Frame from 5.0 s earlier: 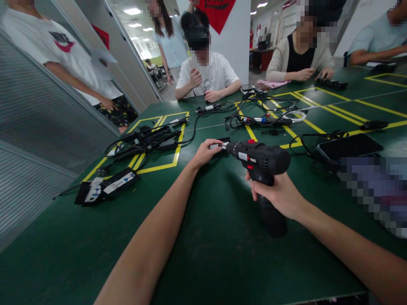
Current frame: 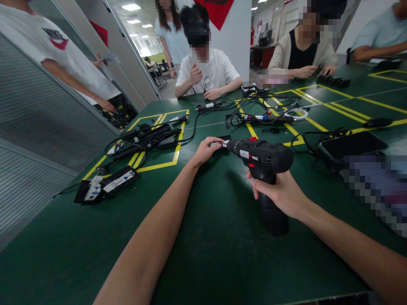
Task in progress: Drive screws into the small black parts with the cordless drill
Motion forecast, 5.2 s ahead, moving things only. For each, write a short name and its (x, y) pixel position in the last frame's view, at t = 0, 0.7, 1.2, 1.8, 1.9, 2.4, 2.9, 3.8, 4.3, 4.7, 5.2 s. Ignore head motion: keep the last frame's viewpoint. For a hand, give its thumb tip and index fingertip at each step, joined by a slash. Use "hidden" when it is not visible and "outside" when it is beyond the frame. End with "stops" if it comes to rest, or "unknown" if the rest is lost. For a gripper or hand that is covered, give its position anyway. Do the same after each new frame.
right hand: (251, 182)/(251, 178) (251, 182)/(249, 176) (251, 183)/(246, 171) (254, 183)/(250, 174) (255, 184)/(250, 175) (254, 185)/(249, 177) (252, 188)/(249, 181) (254, 187)/(251, 181) (254, 186)/(250, 179) stops

